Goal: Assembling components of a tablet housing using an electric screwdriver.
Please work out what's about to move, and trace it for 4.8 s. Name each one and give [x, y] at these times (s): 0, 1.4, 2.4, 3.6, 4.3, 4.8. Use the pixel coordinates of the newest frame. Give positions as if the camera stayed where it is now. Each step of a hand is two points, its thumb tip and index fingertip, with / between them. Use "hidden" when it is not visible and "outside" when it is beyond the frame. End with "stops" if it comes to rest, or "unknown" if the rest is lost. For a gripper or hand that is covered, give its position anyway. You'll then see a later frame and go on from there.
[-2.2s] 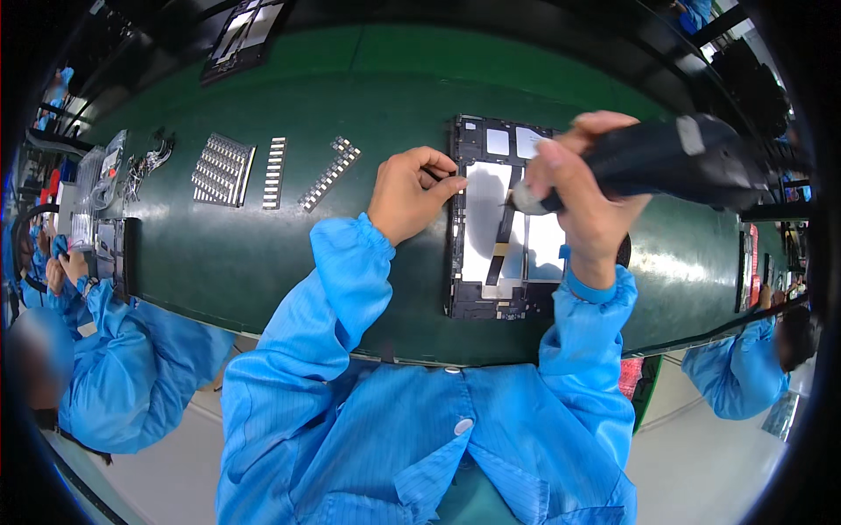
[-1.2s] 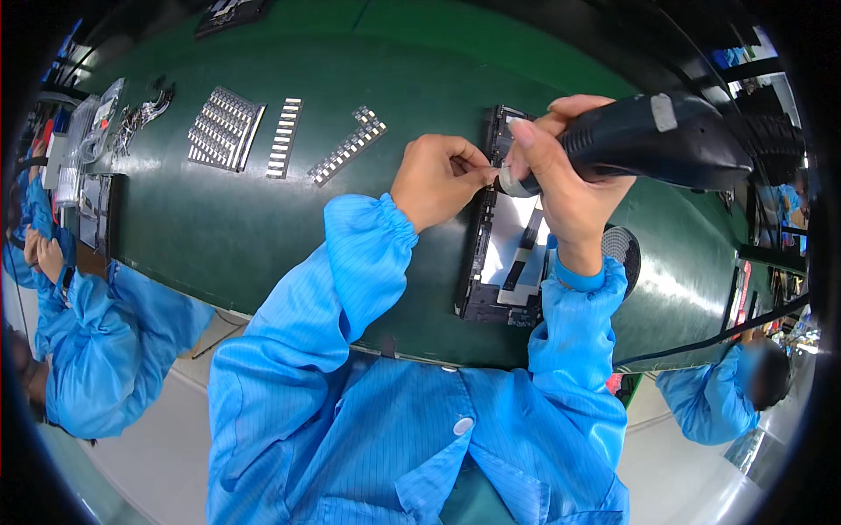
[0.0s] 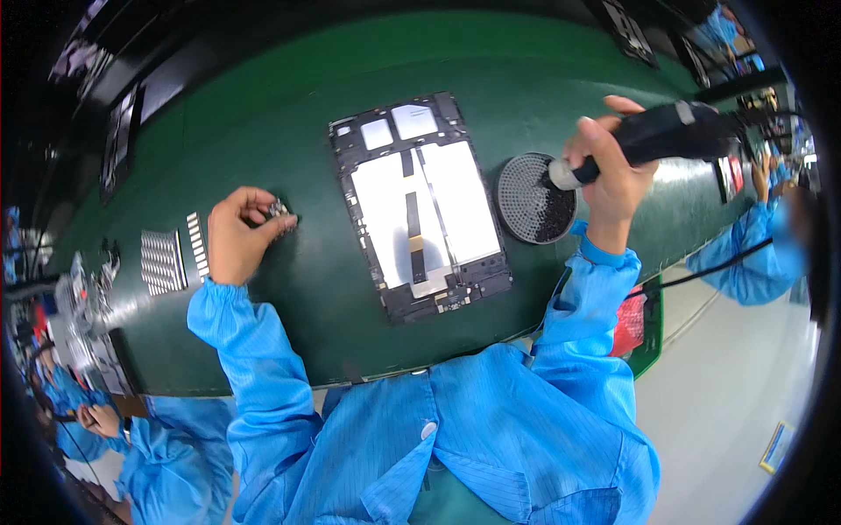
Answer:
black electric screwdriver: [647, 139] [478, 60] [352, 72] [595, 136] [572, 140] [520, 151]
black tablet housing with silver panels: [419, 207] [419, 207] [419, 207] [405, 213] [299, 39] hidden
notched strip of small metal brackets: [273, 210] [264, 240] stops
left hand: [285, 221]/[267, 203] [326, 206]/[320, 200] [312, 198]/[309, 187] [444, 320]/[445, 290] [343, 124]/[345, 98] [411, 175]/[406, 137]
right hand: [582, 120]/[605, 101] [354, 109]/[376, 55] [286, 143]/[292, 109] [512, 111]/[548, 82] [484, 132]/[516, 106] [442, 159]/[466, 133]

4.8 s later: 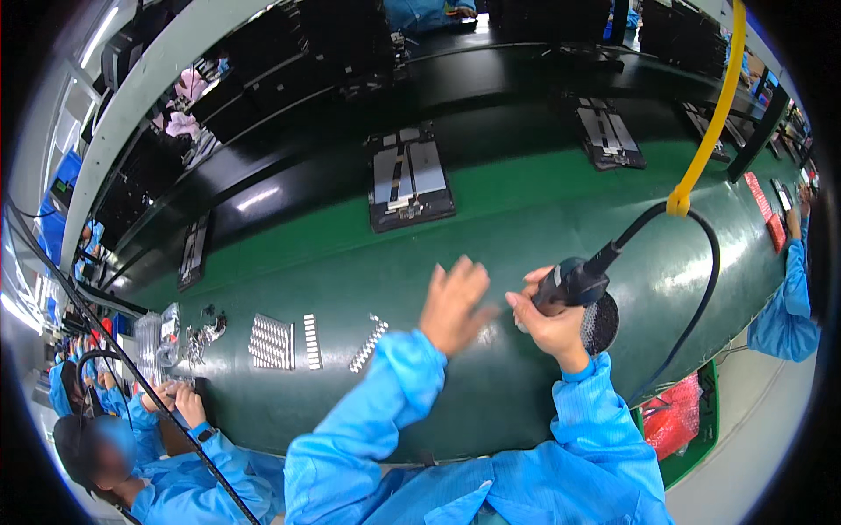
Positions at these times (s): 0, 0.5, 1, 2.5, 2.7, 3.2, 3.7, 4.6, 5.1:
black electric screwdriver: [565, 289] [547, 284] [560, 239] [558, 253] [560, 253] [555, 258] [546, 267] [555, 260] [560, 279]
left hand: [488, 308]/[486, 278] [506, 343]/[504, 315] [477, 315]/[480, 307] [499, 328]/[498, 321] [499, 328]/[498, 320] [497, 327]/[496, 319] [498, 327]/[497, 318] [499, 328]/[498, 319] [510, 328]/[512, 319]
right hand: [509, 299]/[526, 279] [498, 316]/[527, 257] [519, 277]/[587, 229] [515, 291]/[554, 244] [517, 290]/[561, 245] [525, 292]/[551, 251] [526, 295]/[539, 261] [545, 290]/[556, 251] [573, 285]/[569, 243]

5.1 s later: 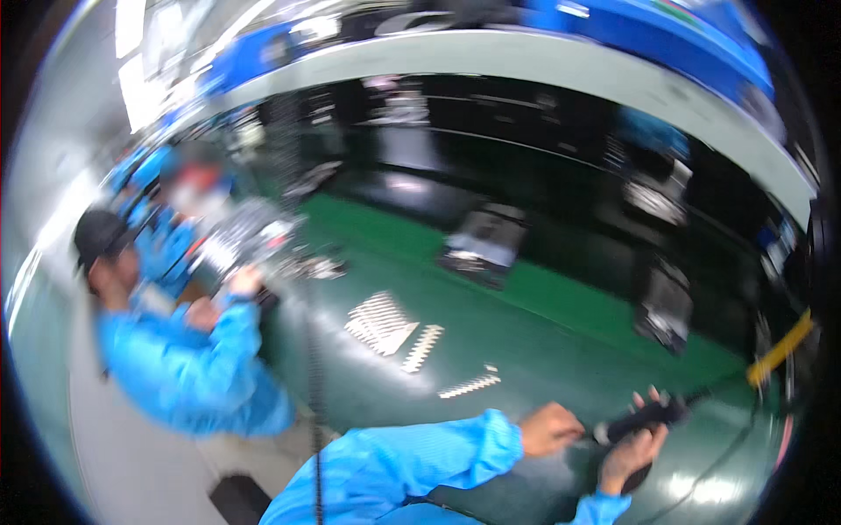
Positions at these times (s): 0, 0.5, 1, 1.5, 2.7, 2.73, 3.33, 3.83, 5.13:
black electric screwdriver: [639, 421] [649, 413] [634, 417] [641, 419] [648, 428] [646, 424] [650, 425] [654, 425] [613, 409]
black tablet housing with silver panels: [665, 304] [665, 304] [665, 304] [665, 304] [665, 304] [665, 304] [665, 304] [665, 304] [584, 250]
left hand: [572, 437]/[579, 431] [582, 433]/[586, 429] [573, 432]/[582, 423] [568, 432]/[575, 426] [570, 435]/[580, 431] [571, 433]/[580, 430] [586, 430]/[596, 426] [584, 434]/[597, 431] [551, 277]/[561, 262]
right hand: [648, 430]/[658, 399] [665, 425]/[675, 387] [623, 427]/[643, 393] [613, 427]/[636, 403] [632, 427]/[664, 402] [632, 425]/[664, 398] [622, 420]/[641, 402] [623, 423]/[652, 394] [586, 428]/[608, 403]

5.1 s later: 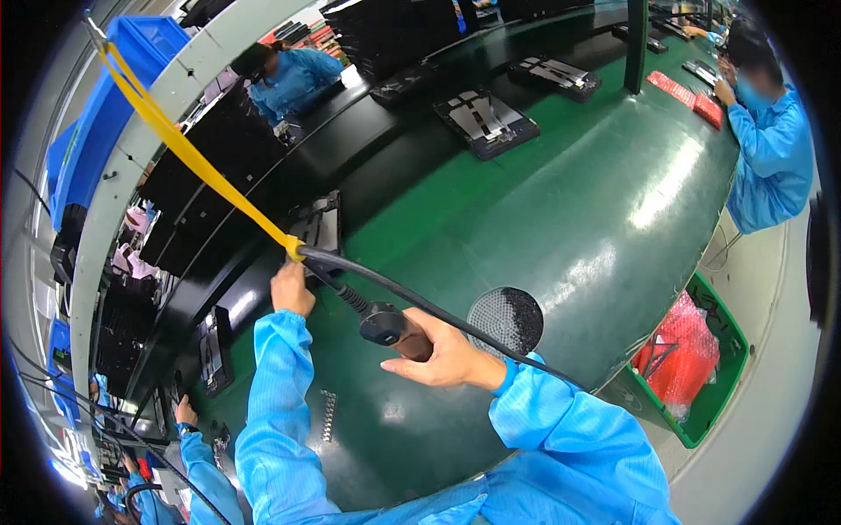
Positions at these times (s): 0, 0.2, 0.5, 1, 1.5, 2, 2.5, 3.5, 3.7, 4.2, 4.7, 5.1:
black electric screwdriver: [396, 331] [404, 326] [470, 276] [423, 241] [487, 227] [518, 258] [511, 265] [344, 300] [336, 302] [333, 306] [340, 317] [369, 320]
black tablet housing with silver panels: [315, 232] [335, 260] [397, 340] [427, 371] [409, 368] [416, 355] stops
left hand: [307, 284]/[302, 267] [329, 313]/[328, 291] [409, 415]/[408, 391] [378, 379]/[350, 350] [442, 440]/[395, 389] [447, 430]/[417, 393] [426, 428]/[426, 421] [377, 358]/[374, 359] [377, 359]/[376, 362] [377, 359]/[375, 361] [345, 365]/[345, 361] [333, 391]/[321, 386]
right hand: [388, 370]/[386, 333] [392, 357]/[396, 326] [419, 326]/[425, 290] [391, 276]/[399, 250] [435, 267]/[446, 229] [463, 293]/[474, 266] [455, 300]/[464, 275] [325, 347]/[317, 319] [320, 348]/[313, 322] [318, 351]/[317, 331] [322, 359]/[316, 338] [344, 343]/[337, 283]

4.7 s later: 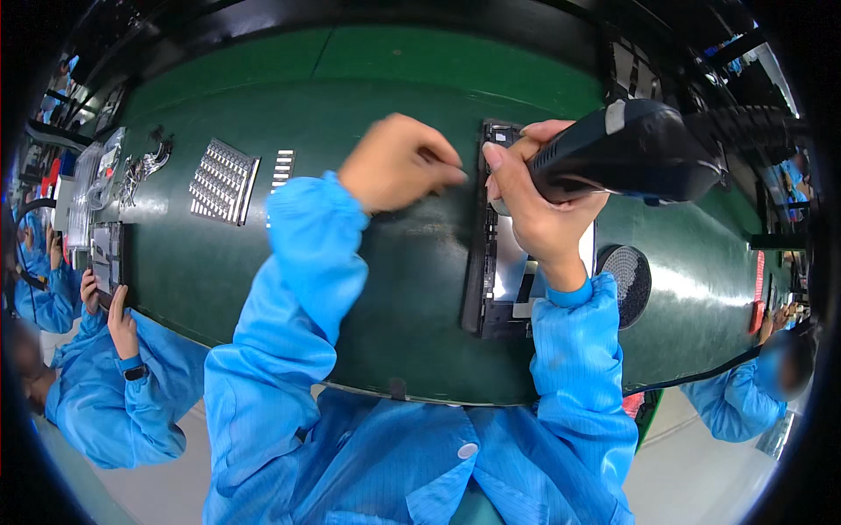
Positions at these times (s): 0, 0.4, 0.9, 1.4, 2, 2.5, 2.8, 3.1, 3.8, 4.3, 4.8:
black electric screwdriver: [611, 155] [704, 239] [722, 299] [710, 283] [711, 291] [708, 288] [726, 302] [633, 126] [595, 115] [636, 137] [698, 322]
black tablet housing with silver panels: [528, 234] [528, 234] [528, 234] [528, 234] [528, 234] [528, 234] [528, 234] [528, 234] [528, 234] [528, 233] [437, 155]
notched strip of small metal brackets: [384, 209] [382, 208] [361, 208] [360, 219] [373, 222] [338, 229] stops
left hand: [450, 172]/[448, 166] [387, 186]/[371, 166] [379, 200]/[368, 168] [379, 207]/[382, 186] [389, 203]/[386, 196] [437, 253]/[441, 245] [461, 267]/[468, 259] [424, 210]/[427, 200] [416, 214]/[436, 202] [516, 348]/[530, 314] [428, 262]/[431, 223]
right hand: [490, 154]/[524, 126] [625, 203]/[687, 149] [675, 268]/[700, 260] [653, 255]/[678, 247] [652, 257]/[679, 251] [654, 258]/[682, 250] [688, 263]/[724, 244] [523, 124]/[552, 101] [487, 126]/[512, 107] [532, 126]/[569, 99] [631, 284]/[676, 273]

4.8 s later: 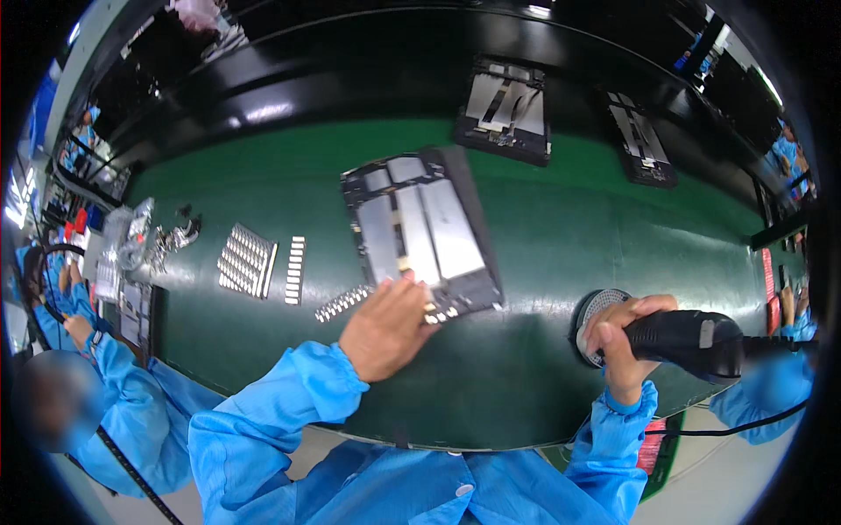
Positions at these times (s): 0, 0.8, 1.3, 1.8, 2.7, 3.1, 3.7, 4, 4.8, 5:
black electric screwdriver: [673, 341] [649, 344] [680, 331] [719, 310] [690, 297] [731, 291] [709, 298] [691, 304] [598, 228] [589, 225]
black tablet housing with silver panels: [420, 236] [354, 100] stops
black tablet housing with loose cable: [506, 109] [520, 104] [548, 126] [530, 314] stops
left hand: [427, 327]/[425, 294] [438, 152]/[464, 129] [480, 145]/[495, 123] [476, 411]/[490, 386] [503, 371]/[511, 365] outside [437, 305]/[437, 296] [469, 292]/[470, 286] [490, 282]/[483, 282] [489, 283]/[484, 282]
right hand: [600, 321]/[643, 301] [579, 339]/[612, 315] [621, 321]/[649, 296] [670, 288]/[688, 280] [645, 282]/[662, 273] [677, 257]/[701, 247] [646, 279]/[677, 256] [634, 283]/[670, 252] [492, 248]/[517, 217] [488, 243]/[511, 213]

